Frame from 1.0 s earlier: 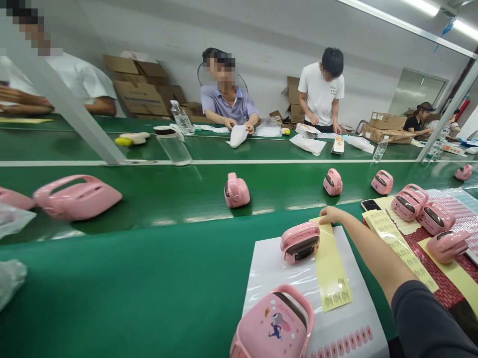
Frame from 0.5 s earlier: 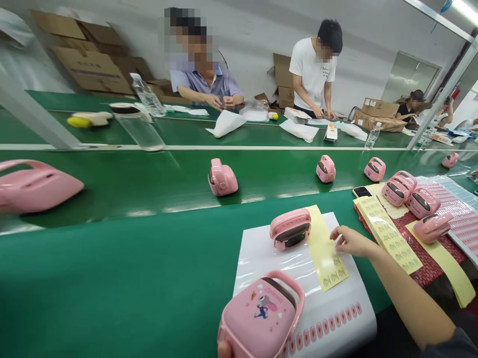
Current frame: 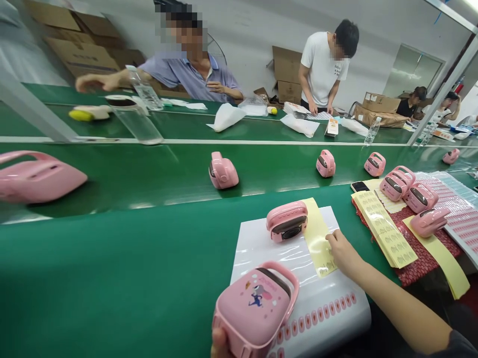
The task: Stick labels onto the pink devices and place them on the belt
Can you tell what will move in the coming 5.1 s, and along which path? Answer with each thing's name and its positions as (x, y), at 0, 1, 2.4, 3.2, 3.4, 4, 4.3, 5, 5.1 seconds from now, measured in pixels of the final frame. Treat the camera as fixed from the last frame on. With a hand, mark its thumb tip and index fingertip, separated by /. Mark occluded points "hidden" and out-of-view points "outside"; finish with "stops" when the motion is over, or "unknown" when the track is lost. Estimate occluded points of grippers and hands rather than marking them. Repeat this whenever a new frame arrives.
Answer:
pink device with handle: (256, 307) (258, 310) (276, 309) (285, 279) (285, 279) (294, 291) stops
left hand: (218, 326)/(228, 290) (226, 334)/(241, 285) (232, 311)/(259, 286) (259, 274)/(274, 256) (259, 274)/(275, 253) (285, 266)/(286, 248) (285, 264)/(289, 248) stops
right hand: (335, 249)/(324, 246) (329, 254)/(314, 248) (315, 259)/(314, 259) (314, 259)/(317, 258) (323, 256)/(329, 252) (292, 290)/(296, 289) (293, 287)/(297, 288) (294, 281)/(300, 282) (293, 281)/(299, 282)

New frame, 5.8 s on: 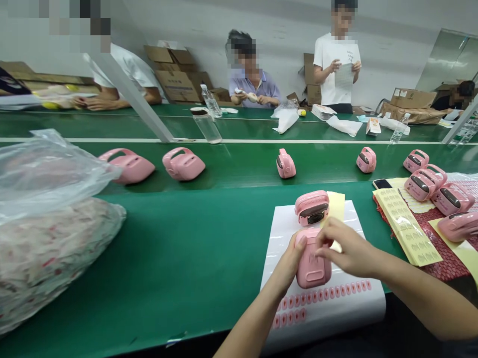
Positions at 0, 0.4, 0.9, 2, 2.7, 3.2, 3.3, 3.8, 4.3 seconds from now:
pink device with handle: (313, 261) (295, 251) (293, 249) (299, 256) (304, 265) (243, 275) (246, 275) (289, 280) (310, 293)
left hand: (306, 233)/(313, 229) (278, 235)/(296, 232) (269, 246)/(287, 236) (278, 255)/(300, 243) (288, 263)/(301, 248) (214, 291)/(244, 253) (220, 289)/(249, 252) (290, 310)/(269, 256) (306, 326)/(300, 265)
right hand: (317, 248)/(318, 251) (318, 318)/(306, 310) (314, 297)/(316, 281) (319, 254)/(319, 251) (325, 248)/(331, 227) (304, 324)/(288, 308) (305, 325)/(288, 312) (320, 260)/(322, 232) (319, 280)/(303, 246)

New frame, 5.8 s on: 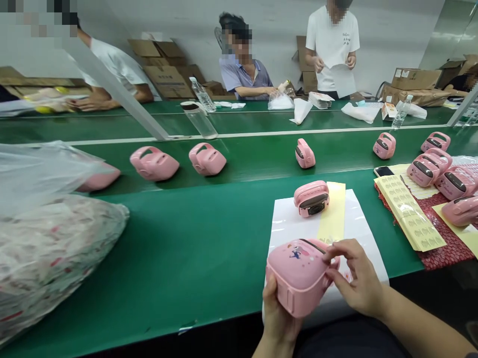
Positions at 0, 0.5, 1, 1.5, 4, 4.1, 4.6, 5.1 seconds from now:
pink device with handle: (300, 274) (301, 275) (302, 274) (297, 273) hidden hidden (349, 141) (349, 141)
pink device with handle: (305, 154) (305, 154) (305, 154) (305, 154) hidden (332, 154) (282, 259) (284, 256)
left hand: (273, 273)/(286, 248) (286, 264)/(303, 252) (286, 264)/(302, 251) (281, 262)/(300, 250) (280, 215)/(278, 220) (280, 219)/(274, 212) (257, 269)/(266, 246) (260, 250)/(272, 239)
right hand: (333, 268)/(334, 246) (329, 280)/(322, 265) (327, 271)/(316, 250) (318, 275)/(314, 253) unknown

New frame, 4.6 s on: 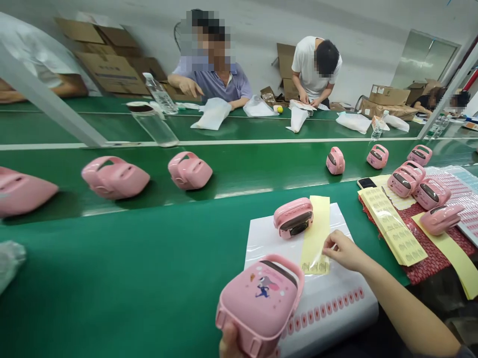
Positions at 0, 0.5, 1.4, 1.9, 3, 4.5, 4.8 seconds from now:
pink device with handle: (261, 302) (264, 297) (288, 290) (289, 293) (287, 291) (261, 293) (260, 295)
left hand: (228, 320)/(240, 283) (232, 294)/(248, 274) (277, 271)/(278, 252) (278, 270)/(279, 251) (276, 269)/(279, 249) (233, 304)/(259, 268) (239, 304)/(262, 268)
right hand: (319, 253)/(320, 251) (323, 261)/(323, 262) (296, 281)/(301, 279) (285, 286)/(292, 284) (285, 280)/(285, 284) (273, 298)/(294, 266) (281, 290)/(292, 278)

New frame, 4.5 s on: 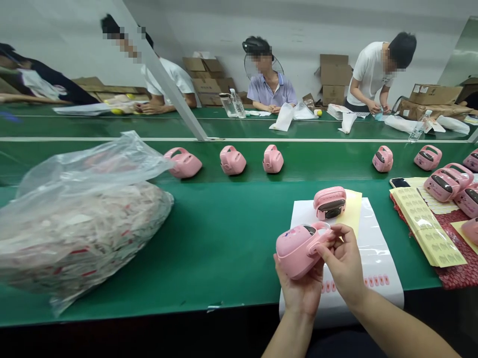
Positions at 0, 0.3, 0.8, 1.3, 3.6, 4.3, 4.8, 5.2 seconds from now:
pink device with handle: (302, 250) (302, 250) (297, 253) (246, 261) (357, 221) (345, 162) (352, 160) (352, 160)
pink device with handle: (273, 159) (273, 159) (273, 159) (273, 159) (273, 159) (273, 159) (234, 140) (175, 110)
left hand: (283, 252)/(300, 234) (287, 252)/(302, 234) (275, 255)/(290, 237) (212, 275)/(234, 242) unknown
right hand: (315, 246)/(330, 230) (320, 245)/(328, 238) (325, 240)/(334, 222) (309, 309)/(294, 299) (378, 194)/(374, 183) (339, 152)/(344, 149) (275, 153)/(281, 137) (269, 153)/(276, 132)

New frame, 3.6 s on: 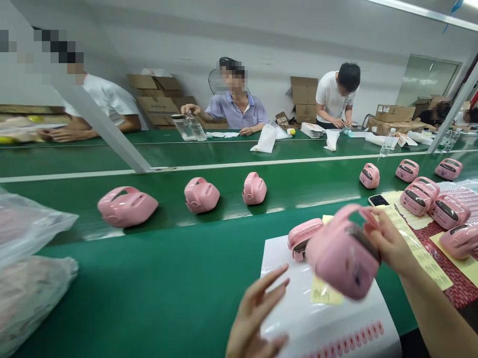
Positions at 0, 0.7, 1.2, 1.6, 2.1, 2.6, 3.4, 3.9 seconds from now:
pink device with handle: (344, 255) (325, 183) (332, 180) stops
pink device with handle: (254, 189) (254, 189) (242, 196) (196, 205) (268, 318) (270, 326) (297, 320) (298, 320)
yellow label strip: (324, 286) (324, 286) (324, 286) (324, 286) (324, 286) (330, 255) (335, 247) (335, 247)
right hand: (362, 228)/(357, 214) (317, 175)/(322, 171) (243, 184)/(250, 166) (230, 193)/(239, 167) (320, 275)/(324, 266) (331, 287)/(330, 287) (296, 320)/(301, 316) (295, 317)/(301, 313)

